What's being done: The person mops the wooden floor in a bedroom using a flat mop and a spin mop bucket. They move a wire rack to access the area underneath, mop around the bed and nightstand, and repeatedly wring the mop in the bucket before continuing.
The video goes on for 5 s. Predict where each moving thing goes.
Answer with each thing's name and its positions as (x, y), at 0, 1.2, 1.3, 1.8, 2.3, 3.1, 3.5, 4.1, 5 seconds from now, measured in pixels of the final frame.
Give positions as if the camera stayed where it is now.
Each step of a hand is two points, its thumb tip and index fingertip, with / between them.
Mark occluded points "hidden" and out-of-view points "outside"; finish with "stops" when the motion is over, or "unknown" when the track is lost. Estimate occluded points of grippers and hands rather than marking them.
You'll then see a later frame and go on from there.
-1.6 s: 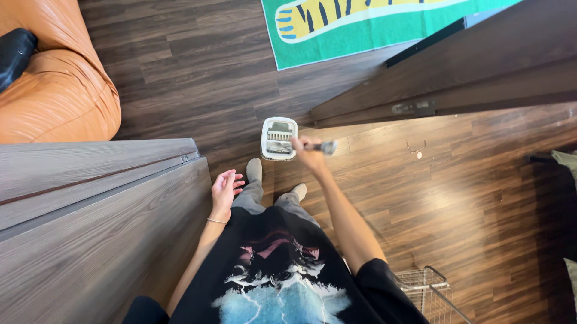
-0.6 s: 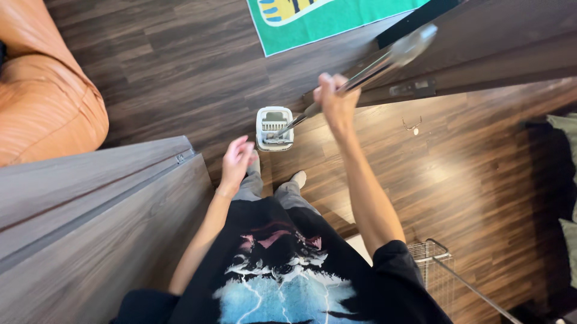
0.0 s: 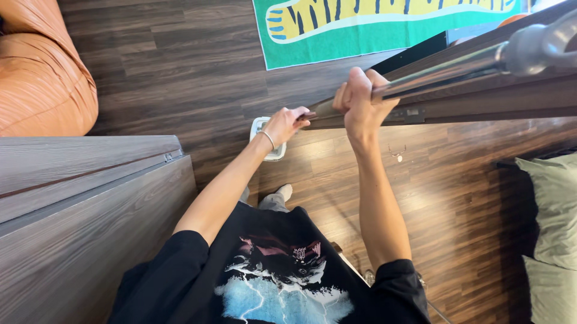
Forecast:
flat mop with metal handle: (323, 110) (317, 74) (314, 78) (287, 108) (299, 105) (297, 124) (371, 144) (430, 249) (502, 303)
left hand: (310, 123)/(310, 113) (301, 99)/(300, 93) (300, 101)/(299, 94) (255, 122)/(254, 114) (231, 138)/(230, 132) (232, 143)/(232, 137) (267, 150)/(267, 144) (412, 230)/(404, 238) (475, 294)/(470, 288)
right hand: (360, 67)/(364, 97) (347, 10)/(349, 43) (336, 18)/(339, 47) (292, 91)/(296, 108) (304, 81)/(305, 99) (297, 117)/(304, 130) (400, 110)/(388, 138) (468, 257)/(456, 265) outside

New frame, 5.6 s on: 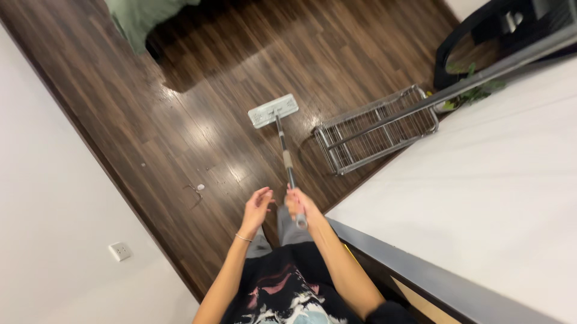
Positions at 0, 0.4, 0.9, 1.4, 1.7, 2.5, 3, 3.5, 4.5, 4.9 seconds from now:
flat mop with metal handle: (288, 158) (293, 136) (309, 87) (299, 116) (313, 76) (331, 51) (311, 77) (304, 51) (255, 115) (233, 64)
left hand: (269, 195)/(269, 189) (266, 171)/(266, 170) (263, 141)/(264, 143) (268, 122)/(270, 125) (246, 99)/(248, 101) (251, 90)/(251, 92) (284, 95)/(285, 96) (261, 108)/(262, 109) (243, 142)/(243, 140) (231, 135)/(232, 132)
right hand: (290, 191)/(292, 192) (290, 164)/(290, 166) (311, 114)/(311, 115) (294, 143)/(293, 144) (312, 99)/(310, 103) (331, 71)/(329, 74) (315, 102)/(317, 101) (309, 77)/(310, 80) (273, 138)/(274, 139) (249, 83)/(251, 85)

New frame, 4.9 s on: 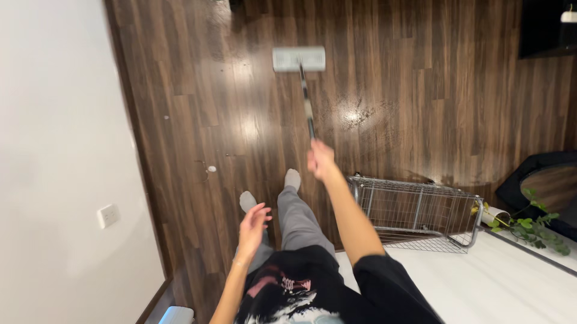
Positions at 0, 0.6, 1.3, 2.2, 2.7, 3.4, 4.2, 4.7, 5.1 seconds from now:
flat mop with metal handle: (307, 106) (345, 137) (312, 146) (269, 151) (234, 129) (173, 114) (250, 160) (275, 241) (310, 214)
left hand: (261, 215)/(264, 206) (300, 180)/(302, 175) (300, 187)/(301, 182) (269, 197)/(270, 192) (235, 227)/(238, 220) (175, 240)/(181, 233) (190, 240)/(197, 234) (196, 266)/(202, 259) (212, 306)/(216, 296)
right hand: (313, 140)/(313, 141) (347, 179)/(345, 176) (328, 190)/(326, 187) (290, 191)/(289, 193) (257, 164)/(256, 167) (190, 147)/(200, 140) (245, 195)/(250, 194) (266, 288)/(272, 281) (306, 244)/(306, 247)

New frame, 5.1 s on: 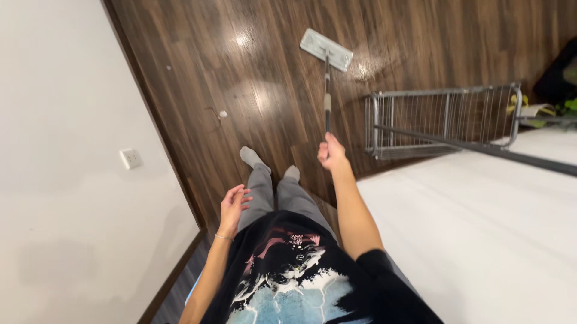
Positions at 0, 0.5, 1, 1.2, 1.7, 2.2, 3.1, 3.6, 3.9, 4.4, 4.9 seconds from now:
flat mop with metal handle: (327, 102) (330, 180) (335, 177) (317, 228) (330, 223) (316, 244) (302, 228) (300, 186) (294, 218) (280, 175) (260, 195)
left hand: (240, 191)/(244, 186) (266, 204)/(267, 199) (243, 238)/(246, 230) (236, 256)/(241, 247) (225, 282)/(230, 273) (236, 284)/(242, 275) (228, 280)/(232, 270) (270, 272)/(272, 262) (261, 274)/(263, 266) (265, 271)/(266, 262) (256, 263)/(259, 255)
right hand: (328, 135)/(328, 139) (330, 220)/(327, 221) (331, 211)/(330, 213) (310, 263)/(310, 262) (317, 249)/(323, 244) (300, 263)/(306, 261) (316, 257)/(317, 259) (311, 221)/(310, 221) (308, 254)/(310, 245) (296, 205)/(298, 210) (284, 225)/(285, 214)

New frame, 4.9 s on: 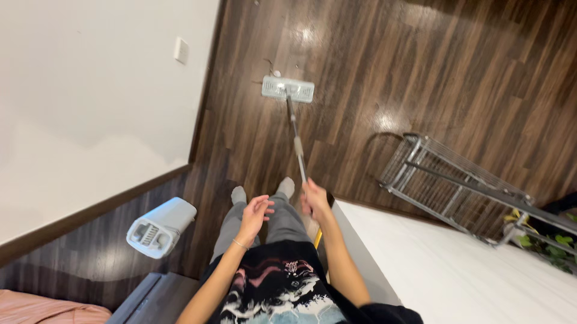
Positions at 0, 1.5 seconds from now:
flat mop with metal handle: (298, 146) (232, 70)
left hand: (265, 202)/(268, 198) (213, 98)/(213, 93)
right hand: (305, 185)/(308, 177) (223, 108)/(227, 114)

